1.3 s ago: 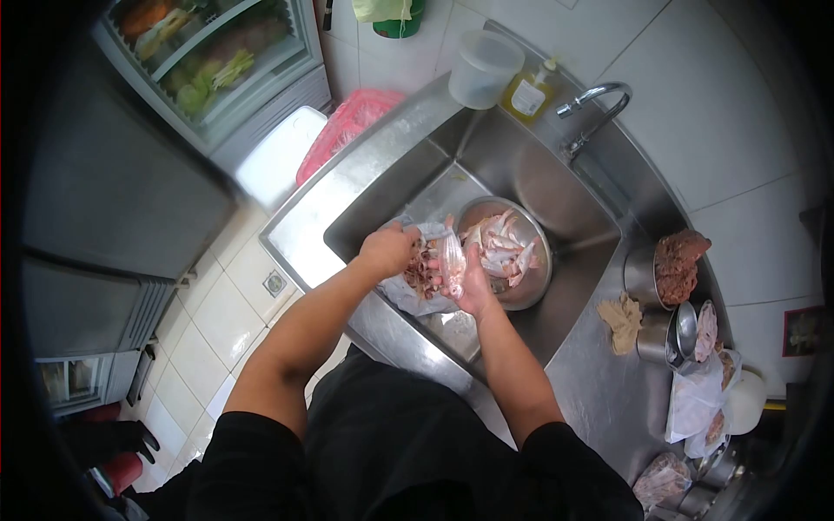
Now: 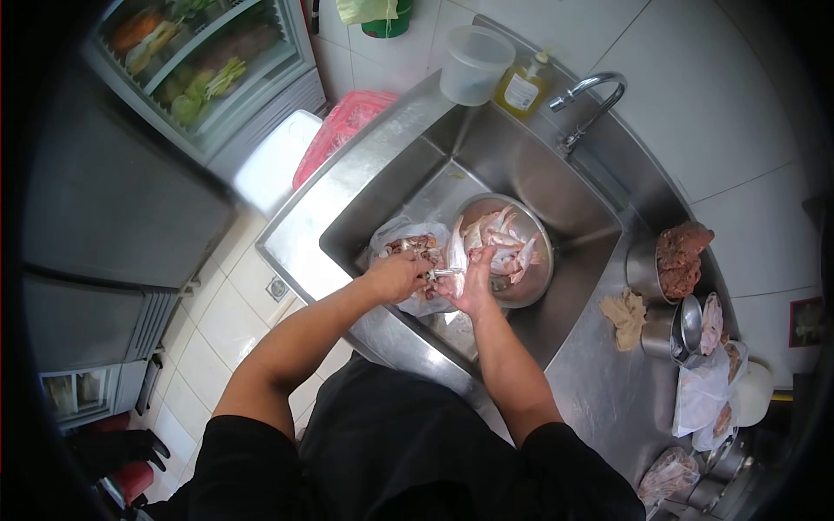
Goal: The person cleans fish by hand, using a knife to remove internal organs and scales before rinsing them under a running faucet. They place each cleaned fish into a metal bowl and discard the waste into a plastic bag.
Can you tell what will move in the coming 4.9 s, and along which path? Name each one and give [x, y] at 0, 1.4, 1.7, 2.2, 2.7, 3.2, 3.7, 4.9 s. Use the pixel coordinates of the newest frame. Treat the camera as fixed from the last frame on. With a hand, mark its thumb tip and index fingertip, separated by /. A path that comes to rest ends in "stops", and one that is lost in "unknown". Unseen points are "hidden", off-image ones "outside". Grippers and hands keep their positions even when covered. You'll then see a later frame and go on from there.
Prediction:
small knife: [438, 272] [430, 248] [437, 267] [426, 223] [423, 232] [428, 228] [433, 230] [413, 298]
left hand: [421, 282]/[429, 265] [419, 267]/[424, 248] [422, 276]/[428, 260] [423, 248]/[423, 233] [420, 253]/[415, 240] [413, 244]/[412, 230] [424, 259]/[428, 240] [435, 269]/[439, 267]
right hand: [496, 245]/[443, 251] [481, 247]/[444, 255] [479, 247]/[444, 261] [451, 265]/[454, 252] [454, 262]/[460, 247] [465, 264]/[447, 264] [468, 268]/[450, 266] [445, 251]/[441, 253]

